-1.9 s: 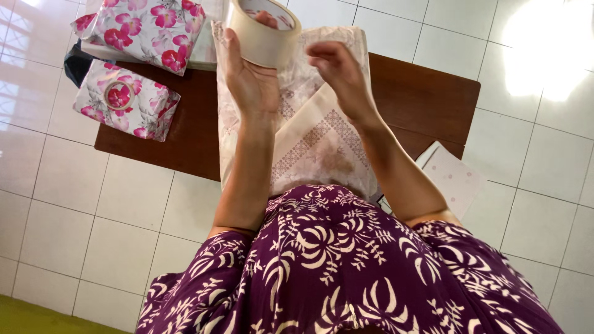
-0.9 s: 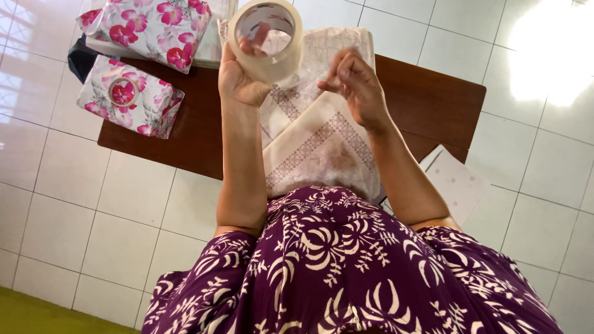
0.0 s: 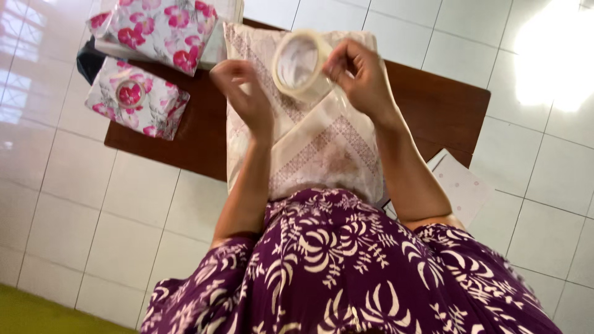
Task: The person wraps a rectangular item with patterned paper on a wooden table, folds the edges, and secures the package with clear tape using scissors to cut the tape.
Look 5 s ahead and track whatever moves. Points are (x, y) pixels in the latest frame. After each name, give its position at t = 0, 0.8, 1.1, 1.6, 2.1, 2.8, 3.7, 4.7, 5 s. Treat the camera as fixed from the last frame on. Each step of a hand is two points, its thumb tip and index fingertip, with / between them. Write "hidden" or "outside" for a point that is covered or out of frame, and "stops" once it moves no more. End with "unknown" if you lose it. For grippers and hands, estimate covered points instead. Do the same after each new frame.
large roll of clear tape: (303, 65) (319, 70) (320, 73) (314, 64) (332, 79) (339, 83) (336, 86) (334, 96) (319, 106)
left hand: (270, 67)/(260, 63) (338, 94)/(337, 77) (336, 93)/(332, 69) (322, 69)/(327, 58) (324, 75)/(341, 71) (336, 90)/(350, 84) (347, 96)/(352, 89) (333, 130)/(332, 111) (323, 127)/(312, 93)
right hand: (322, 65)/(331, 67) (350, 53)/(356, 56) (360, 42)/(359, 53) (331, 87)/(353, 88) (357, 66)/(363, 83) (381, 65)/(365, 78) (356, 88)/(361, 106) (366, 71)/(375, 85) (329, 108)/(354, 109)

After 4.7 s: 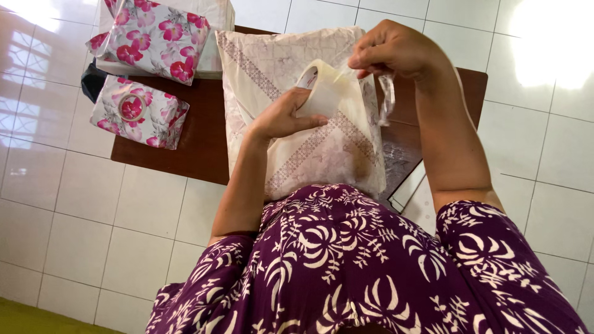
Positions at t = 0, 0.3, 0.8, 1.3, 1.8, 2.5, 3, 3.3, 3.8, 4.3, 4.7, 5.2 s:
large roll of clear tape: (324, 91) (311, 102) (315, 142) (317, 141) (320, 131) (278, 120) (265, 161) (248, 199) (193, 137) (202, 132) (211, 127) (214, 109)
large package in pale patterned paper: (303, 113) (303, 113) (303, 113) (303, 113) (303, 113) (303, 113) (303, 113) (303, 113) (340, 114) (332, 99) (322, 87) (355, 108)
left hand: (326, 124)/(324, 107) (317, 122)/(303, 91) (324, 126)/(320, 126) (331, 123)/(324, 122) (324, 115)/(321, 109) (281, 107)/(265, 78) (262, 150)/(247, 124) (233, 185)/(227, 174) (198, 145)/(203, 142) (211, 138)/(215, 135) (221, 129)/(222, 124) (217, 112)/(219, 113)
right hand: (352, 63)/(362, 76) (320, 102)/(345, 101) (329, 104)/(330, 80) (333, 82)/(340, 55) (317, 103)/(312, 93) (280, 73)/(285, 64) (257, 136)/(263, 129) (238, 179)/(244, 173) (248, 133)/(247, 128) (261, 137)/(263, 134) (257, 137)/(266, 136) (271, 128)/(272, 128)

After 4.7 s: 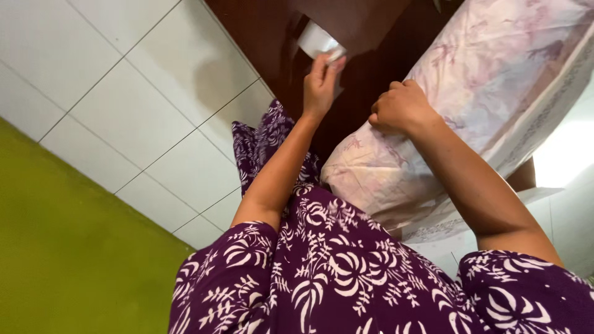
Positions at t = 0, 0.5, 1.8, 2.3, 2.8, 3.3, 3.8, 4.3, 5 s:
large roll of clear tape: (320, 44) (368, 42) (442, 180) (458, 198) (430, 179) (386, 156) (455, 180) (520, 269) (514, 290)
blue-handled scissors: hidden (403, 20) (475, 164) (452, 154) (473, 152) (437, 150) (521, 180) outside outside
large package in pale patterned paper: (469, 107) (444, 127) (476, 168) stops
left hand: (334, 61)/(338, 53) (370, 53)/(368, 53) (464, 153)/(459, 155) (492, 173)/(492, 166) (464, 151)/(468, 146) (421, 126)/(419, 129) (489, 158)/(490, 150) (530, 265)/(576, 236) (533, 280)/(593, 226)
right hand: (375, 116)/(379, 117) (361, 85)/(359, 83) (458, 176)/(464, 172) (445, 162)/(456, 152) (474, 157)/(472, 145) (424, 151)/(452, 141) (505, 180)/(512, 166) (570, 246)/(571, 244) outside

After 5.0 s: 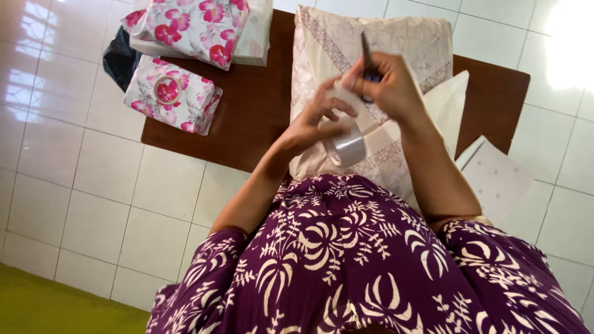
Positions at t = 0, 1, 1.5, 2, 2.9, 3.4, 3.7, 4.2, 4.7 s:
large roll of clear tape: (344, 145) (312, 161) (313, 168) (302, 174) (284, 184) stops
blue-handled scissors: (368, 65) (352, 84) (353, 72) (330, 116) (325, 130) (321, 128) (323, 125) (321, 124) (317, 126)
left hand: (347, 130)/(338, 76) (322, 96)/(345, 115) (304, 112)/(321, 111) (280, 119)/(299, 106) (261, 131)/(280, 116) (266, 127)/(285, 116) (267, 124)/(285, 117) (266, 124)/(283, 116) (268, 125)/(287, 126)
right hand: (346, 79)/(351, 77) (336, 93)/(337, 94) (342, 79)/(333, 74) (315, 124)/(317, 118) (345, 142)/(329, 139) (342, 133)/(322, 134) (343, 131)/(322, 132) (340, 137)/(322, 136) (336, 134)/(315, 135)

